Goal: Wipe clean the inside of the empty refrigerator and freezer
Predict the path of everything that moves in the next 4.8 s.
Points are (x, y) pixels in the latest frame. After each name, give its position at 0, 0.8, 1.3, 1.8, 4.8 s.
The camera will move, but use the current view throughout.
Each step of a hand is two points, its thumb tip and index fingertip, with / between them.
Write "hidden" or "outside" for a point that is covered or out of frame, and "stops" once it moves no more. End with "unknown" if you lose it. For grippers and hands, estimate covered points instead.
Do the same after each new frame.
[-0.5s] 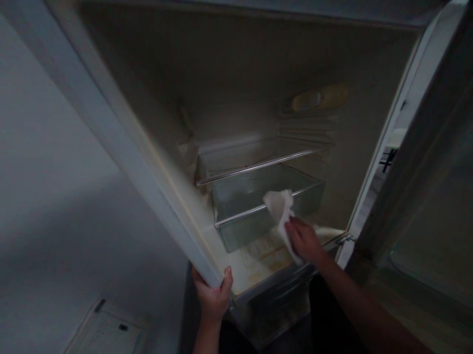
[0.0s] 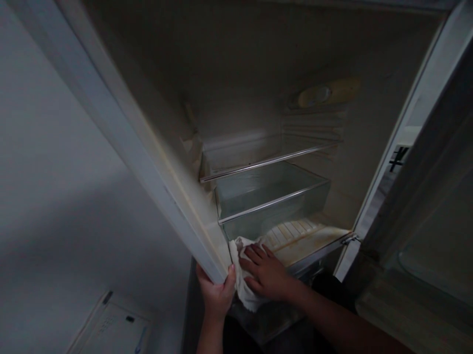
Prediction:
white cleaning cloth: (246, 270) (312, 239) (283, 250) (260, 260) hidden
clear greenish plastic crisper drawer: (270, 202) (270, 202) (270, 202) (270, 202) (286, 238)
left hand: (231, 264)/(208, 256) (230, 264)/(210, 260) (232, 263)/(207, 256) (230, 264)/(205, 257) (265, 292)/(263, 271)
right hand: (245, 282)/(240, 261) (312, 226)/(322, 215) (278, 245)/(286, 231) (259, 259)/(266, 237) unknown

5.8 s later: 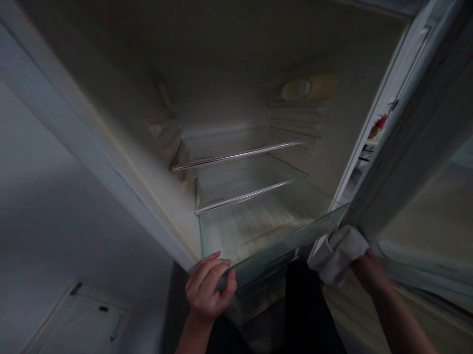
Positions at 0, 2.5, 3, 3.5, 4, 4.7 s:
white cleaning cloth: (338, 253) (238, 207) (233, 231) (298, 210) (227, 238) (303, 222)
clear greenish plastic crisper drawer: (262, 226) (268, 247) (270, 251) (269, 249) (267, 253) (272, 251)
left hand: (229, 269)/(233, 270) (237, 318)/(244, 317) (244, 320)/(243, 318) (242, 319)/(243, 315) (241, 317)/(242, 312) (239, 326)/(241, 318)
right hand: (342, 246)/(340, 234) (244, 250)/(228, 234) (230, 245)/(218, 229) (292, 219)/(280, 202) (231, 262)/(217, 239) (303, 241)/(283, 206)

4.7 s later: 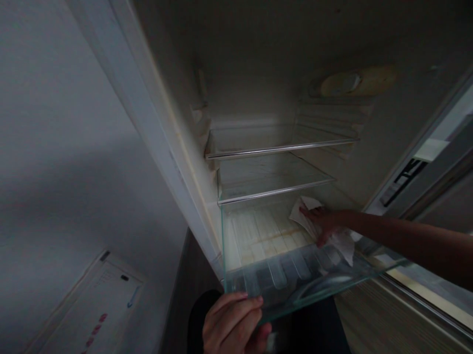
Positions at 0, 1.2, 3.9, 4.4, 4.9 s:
white cleaning cloth: (322, 228) (324, 235) hidden (235, 262) (237, 276)
clear greenish plastic crisper drawer: (292, 254) (287, 255) (283, 255) (282, 246) (283, 244)
right hand: (322, 247)/(302, 208) (328, 257)/(309, 215) unknown

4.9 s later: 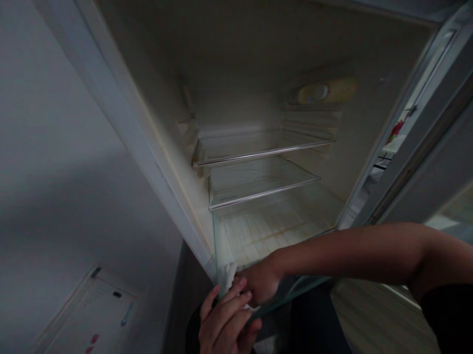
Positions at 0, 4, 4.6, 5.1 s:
white cleaning cloth: (231, 278) (312, 220) (304, 213) (302, 196)
clear greenish plastic crisper drawer: (270, 241) (270, 225) (263, 200) (259, 193)
left hand: (255, 317)/(252, 315) (259, 275)/(266, 262) (278, 245)/(267, 226) (265, 245)/(262, 227)
right hand: (246, 305)/(241, 298) (318, 229)/(317, 216) (310, 226)/(311, 210) (304, 202)/(301, 192)

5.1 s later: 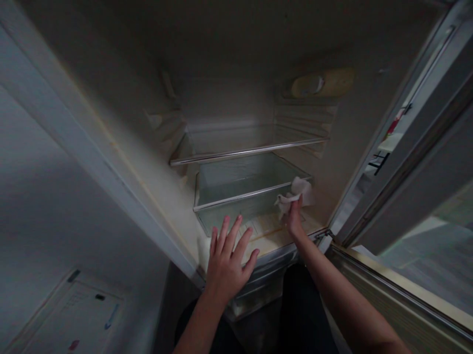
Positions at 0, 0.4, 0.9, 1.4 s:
white cleaning cloth: (295, 197) (287, 205) (229, 233) (287, 227)
left hand: (253, 250)/(250, 231) (203, 252)/(197, 244) (203, 255)/(205, 243) (201, 259)/(207, 249)
right hand: (296, 203)/(293, 192) (279, 197)/(288, 193) (206, 252)/(211, 236) (276, 230)/(277, 220)

